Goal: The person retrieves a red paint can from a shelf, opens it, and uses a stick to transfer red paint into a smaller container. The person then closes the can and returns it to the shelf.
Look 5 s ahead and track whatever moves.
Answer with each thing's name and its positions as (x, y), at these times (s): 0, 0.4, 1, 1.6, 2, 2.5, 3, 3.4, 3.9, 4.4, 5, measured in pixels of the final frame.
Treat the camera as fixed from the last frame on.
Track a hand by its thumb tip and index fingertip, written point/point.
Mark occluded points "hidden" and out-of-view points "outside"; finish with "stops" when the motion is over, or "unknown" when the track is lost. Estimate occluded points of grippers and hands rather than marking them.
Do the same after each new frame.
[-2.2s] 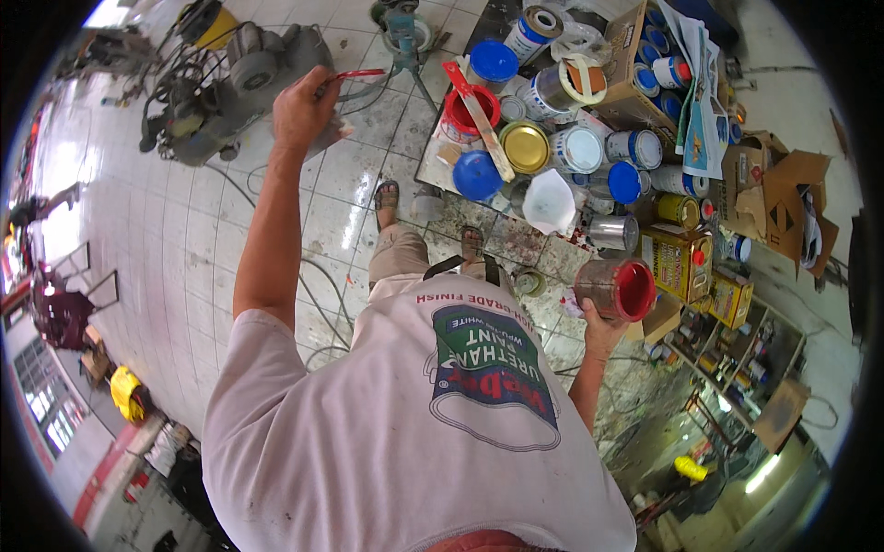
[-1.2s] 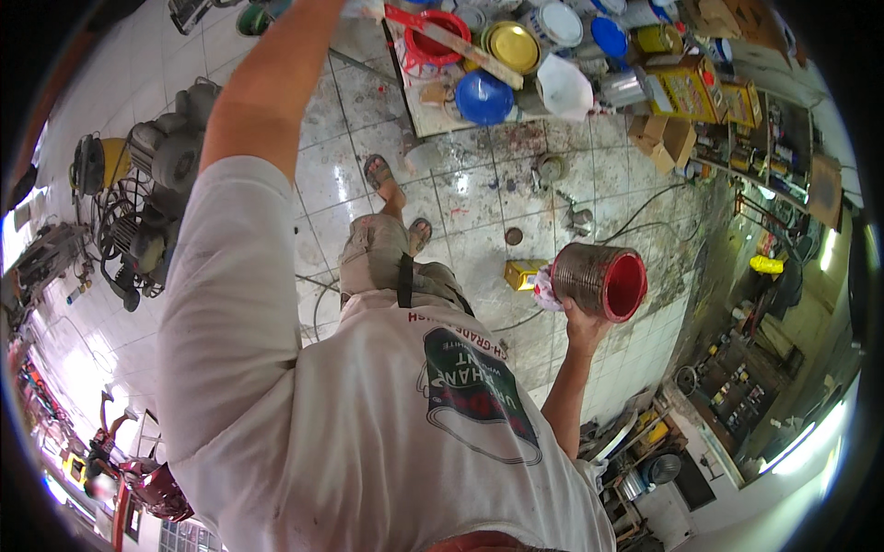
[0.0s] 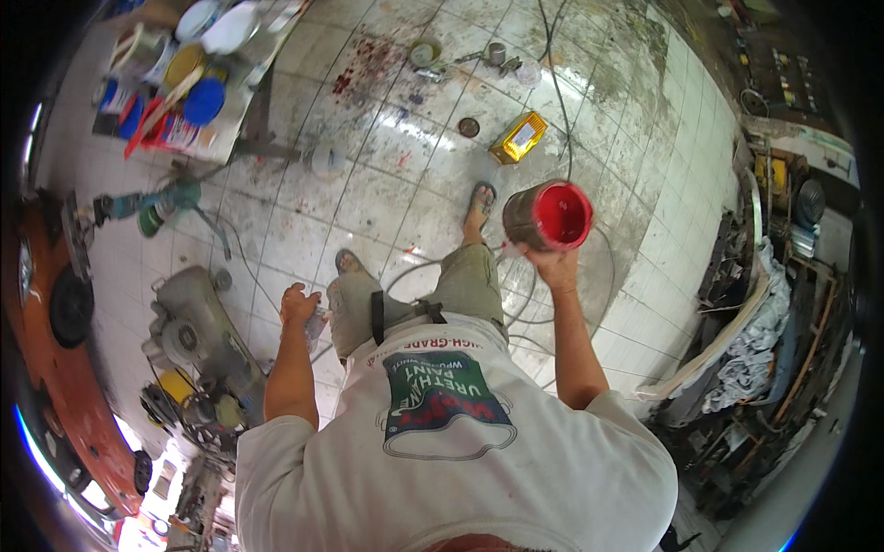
ribbed metal can of red paint: (548, 217) (553, 197) (547, 203) (507, 156) (359, 46) (311, 8) (310, 7) (324, 25) (243, 121) (227, 129) (220, 125)
red-tipped wooden stir stick: (163, 109) (163, 109) (163, 109) (163, 109) (163, 109) (163, 109) (163, 109) (163, 109) (161, 122) (101, 141) (115, 158)
metal putty scraper: (314, 326) (373, 205) (435, 139) (344, 230) (334, 328) (199, 274) (124, 204) (119, 167) (156, 176) (119, 181) (146, 198)
paint-stained white rag: (510, 250) (516, 223) (522, 199) (444, 141) (363, 92) (315, 54) (315, 42) (323, 70) (265, 145) (254, 148) (244, 139)
small dark round metal lid: (468, 127) (468, 127) (461, 128) (359, 198) (313, 292) (170, 210) (104, 151) (127, 107) hidden hidden hidden
left hand: (319, 295)/(302, 286) (417, 201)/(411, 168) (458, 140)/(471, 126) (369, 217)/(343, 194) (333, 297)/(295, 293) (198, 221)/(160, 218) (123, 156)/(100, 155) (140, 118)/(121, 108) (190, 112)/(184, 106) (117, 137)/(109, 139) (120, 156)/(124, 159)
right hand: (516, 247)/(546, 209) (536, 213)/(557, 182) (538, 200)/(544, 196) (492, 173)/(503, 136) (352, 81)/(357, 37) (303, 42)/(310, 5) (300, 36)/outside (314, 65)/(317, 19) (249, 155)/(235, 104) (239, 162)/(219, 107) (233, 152)/(220, 96)

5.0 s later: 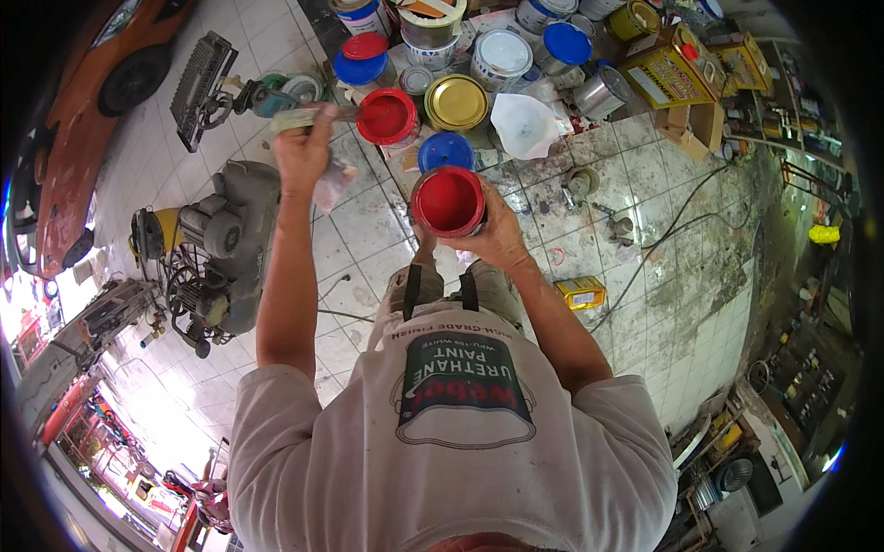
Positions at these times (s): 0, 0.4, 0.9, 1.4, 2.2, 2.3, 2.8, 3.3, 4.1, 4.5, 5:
ribbed metal can of red paint: (449, 203) (453, 190) (450, 175) (418, 167) (420, 162) (415, 161) (414, 163) (403, 160) (394, 192) (389, 201) (384, 194)
red-tipped wooden stir stick: (331, 116) (313, 133) (311, 154) (309, 158) (318, 165) (309, 166) (292, 170) (265, 176) (337, 231) (335, 211) (318, 208)
metal putty scraper: (331, 182) (311, 188) (307, 200) (311, 235) (292, 237) (286, 239) (272, 246) (272, 252) (344, 296) (315, 279) (313, 280)
paint-stained white rag: (463, 253) (463, 245) (463, 234) (447, 226) (442, 228) (440, 228) (437, 230) (422, 238) (417, 253) stops
left hand: (333, 109)/(331, 109) (291, 131)/(302, 133) (281, 157)/(291, 162) (302, 143)/(308, 150) (263, 154)/(279, 165) (254, 156)/(268, 168) (229, 167)/(250, 171) (221, 171)/(245, 187) (368, 225)/(358, 212) (353, 210)/(347, 200) (332, 201)/(335, 195)
right hand: (443, 242)/(467, 174) (444, 232)/(475, 162) (441, 217)/(471, 144) (419, 210)/(443, 132) (413, 208)/(443, 132) (410, 208)/(440, 130) (408, 211)/(438, 130) (396, 217)/(417, 126) (389, 237)/(407, 161) (389, 239)/(406, 167) (386, 234)/(403, 159)

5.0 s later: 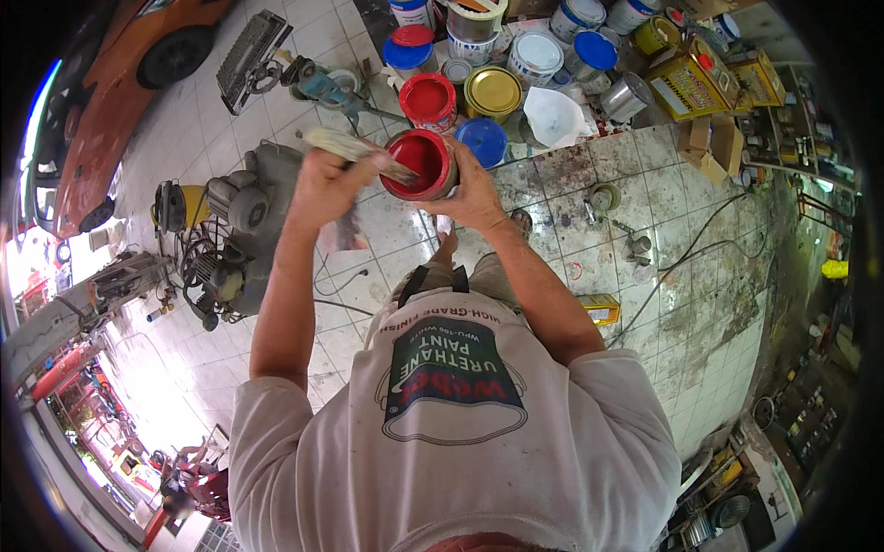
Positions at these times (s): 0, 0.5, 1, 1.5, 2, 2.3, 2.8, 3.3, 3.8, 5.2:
ribbed metal can of red paint: (420, 166) (422, 144) (457, 154) (493, 172) (503, 173) (507, 170) (519, 147) stops
red-tipped wooden stir stick: (362, 153) (316, 132) (318, 131) (378, 92) (381, 95) (373, 104) (356, 104) stops
metal putty scraper: (343, 229) (289, 212) (300, 202) (371, 141) (380, 147) (359, 143) (347, 163) stops
paint-stained white rag: (443, 224) (438, 210) (458, 218) (484, 232) (493, 231) (496, 227) (498, 205) stops
left hand: (374, 154)/(376, 152) (258, 127)/(279, 137) (287, 122)/(295, 132) (372, 82)/(372, 96) (379, 86)/(379, 99) (353, 96)/(357, 107) (323, 109)/(336, 117) (321, 99)/(333, 107) stops
right hand: (418, 204)/(441, 135) (414, 186)/(449, 116) (441, 191)/(475, 132) (473, 205)/(511, 151) (482, 209)/(520, 154) (485, 204)/(526, 151) (490, 183)/(529, 133) stops

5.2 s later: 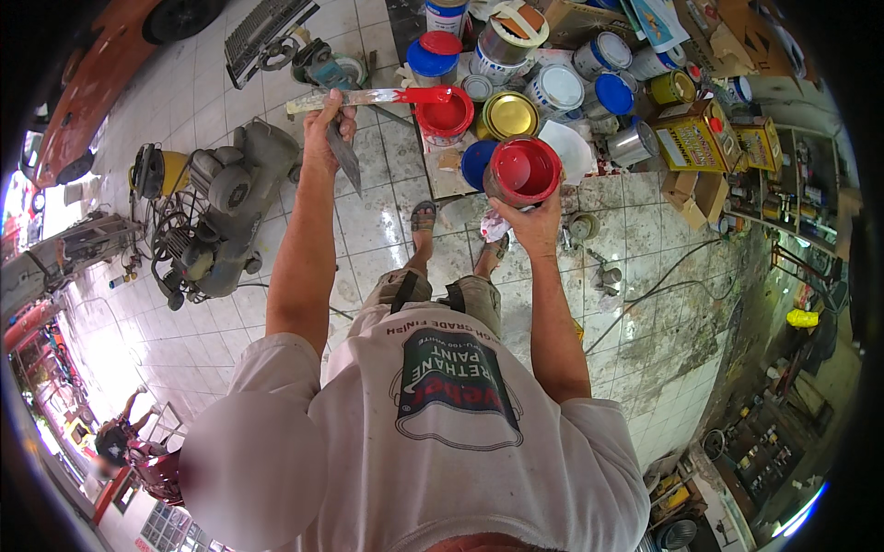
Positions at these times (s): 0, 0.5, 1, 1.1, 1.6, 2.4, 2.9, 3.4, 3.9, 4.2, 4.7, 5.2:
ribbed metal can of red paint: (524, 172) (522, 173) (521, 172) (522, 172) (501, 198) (541, 231) (550, 237) (554, 239) (569, 225) (578, 222) (597, 234) (596, 230)
grey can lid with red underside: (441, 43) (441, 43) (441, 43) (441, 43) (441, 43) (441, 43) (441, 43) (433, 42) (486, 86) (566, 170) (600, 240) (580, 222)
red-tipped wooden stir stick: (370, 97) (371, 97) (368, 98) (370, 96) (423, 123) (444, 81) (494, 116) stops
metal putty scraper: (345, 157) (346, 159) (345, 160) (346, 158) (347, 191) (363, 126) (420, 83) (409, 72) (441, 153) (521, 233) (576, 260) (552, 248)
paint-stained white rag: (493, 225) (493, 226) (491, 224) (493, 224) (486, 252) (514, 276) (518, 278) (527, 281) (549, 276) (562, 275) (584, 289) (580, 287)
left hand: (333, 91)/(345, 100) (333, 92)/(346, 103) (329, 95)/(342, 107) (328, 94)/(340, 106) (350, 93)/(359, 115) (422, 97)/(408, 81) (485, 114)/(485, 96) (444, 57)/(415, 26) (488, 87)/(493, 49) (561, 179)/(574, 132) (616, 221)/(619, 194) (589, 192)/(588, 184)
right hand: (492, 202)/(540, 159) (491, 204)/(540, 158) (489, 202)/(538, 156) (488, 201)/(537, 155) (478, 226)/(526, 182) (513, 252)/(557, 218) (520, 254)/(564, 224) (527, 260)/(575, 231) (544, 249)/(593, 217) (554, 250)/(601, 212) (577, 264)/(618, 225) (576, 261)/(612, 220)

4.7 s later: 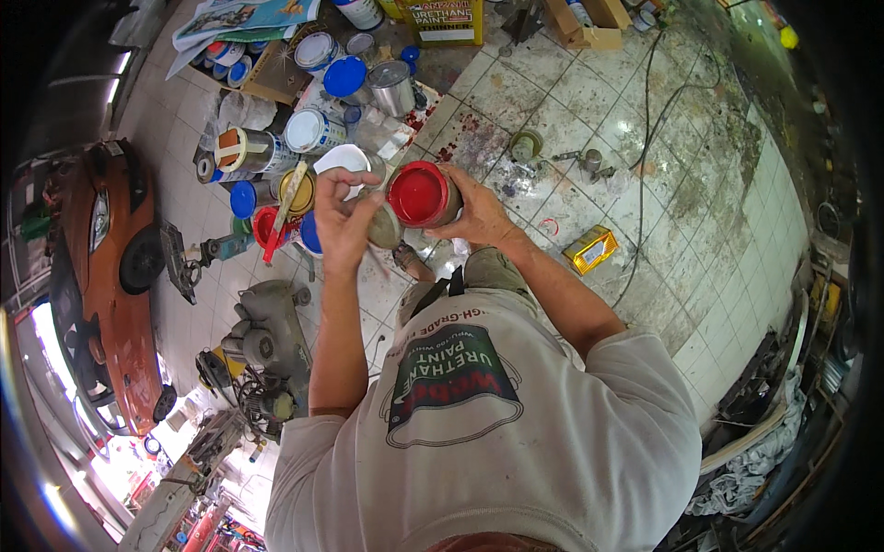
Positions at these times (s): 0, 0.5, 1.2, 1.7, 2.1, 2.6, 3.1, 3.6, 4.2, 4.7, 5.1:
ribbed metal can of red paint: (424, 195) (422, 192) (430, 207) (537, 251) (660, 217) (746, 212) (803, 210) (811, 188) (813, 149) (799, 127) (793, 110)
grey can lid with red underside: (380, 224) (372, 218) (426, 207) (532, 243) (659, 211) (748, 211) (804, 212) (811, 187) (813, 148) (800, 126) (793, 109)
metal putty scraper: (367, 262) (362, 263) (398, 287) (499, 300) (597, 226) (721, 201) (790, 185) (808, 174) (808, 138) (797, 125) (793, 113)
paint-stained white rag: (460, 246) (456, 247) (468, 265) (599, 256) (671, 252) (728, 250) (788, 221) (804, 209) (818, 214) (825, 217) (829, 219)
left hand: (376, 195)/(356, 176) (353, 194)/(345, 190) (424, 222)/(400, 180) (531, 274)/(540, 227) (655, 212)/(641, 198) (759, 212)/(749, 190) (810, 210)/(806, 188) (820, 189)/(812, 174) (819, 150)/(807, 133) (805, 129)/(793, 116) (798, 114)/(787, 105)
right hand: (430, 234)/(439, 165) (427, 233)/(433, 165) (435, 247)/(448, 175) (511, 280)/(560, 226) (643, 247)/(687, 210) (745, 228)/(746, 212) (801, 217)/(797, 211) (816, 196)/(805, 193) (783, 245)/(773, 258) (807, 219)/(800, 223) (832, 211)/(828, 220)

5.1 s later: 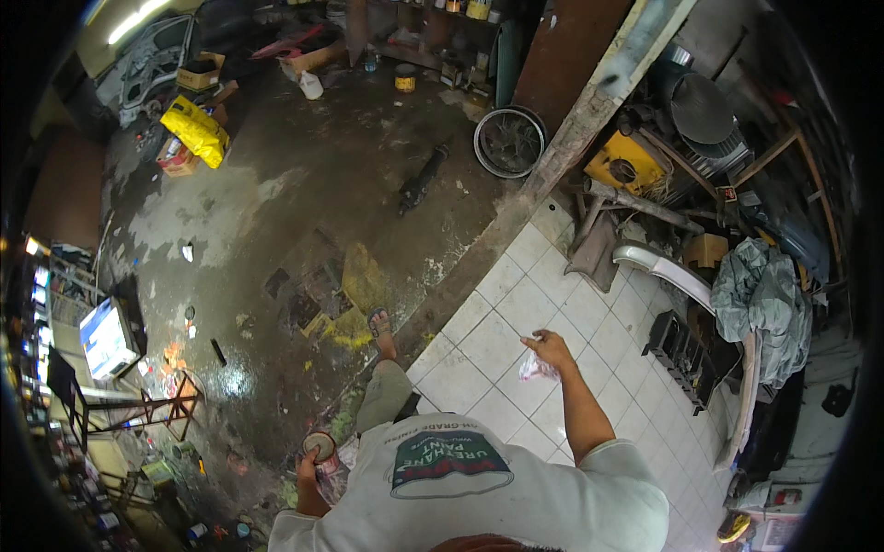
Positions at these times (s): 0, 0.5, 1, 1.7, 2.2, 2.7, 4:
ribbed metal can of red paint: (320, 448) (333, 215) (352, 95) (439, 12) outside outside outside
grey can lid with red underside: (318, 447) (333, 208) (352, 87) (438, 7) outside outside outside
metal putty scraper: (331, 482) (313, 276) (335, 143) (409, 37) hidden hidden outside
paint-stained white rag: (536, 366) (513, 260) (488, 175) (464, 40) hidden hidden (486, 7)
left hand: (323, 451)/(315, 449) (330, 224)/(309, 231) (342, 106)/(339, 119) (432, 24)/(430, 35) (442, 2)/outside outside outside
right hand: (522, 343)/(536, 340) (501, 319)/(507, 334) (476, 156)/(488, 160) (431, 39)/(452, 31) (442, 5)/(460, 1) outside (496, 1)/(500, 8)

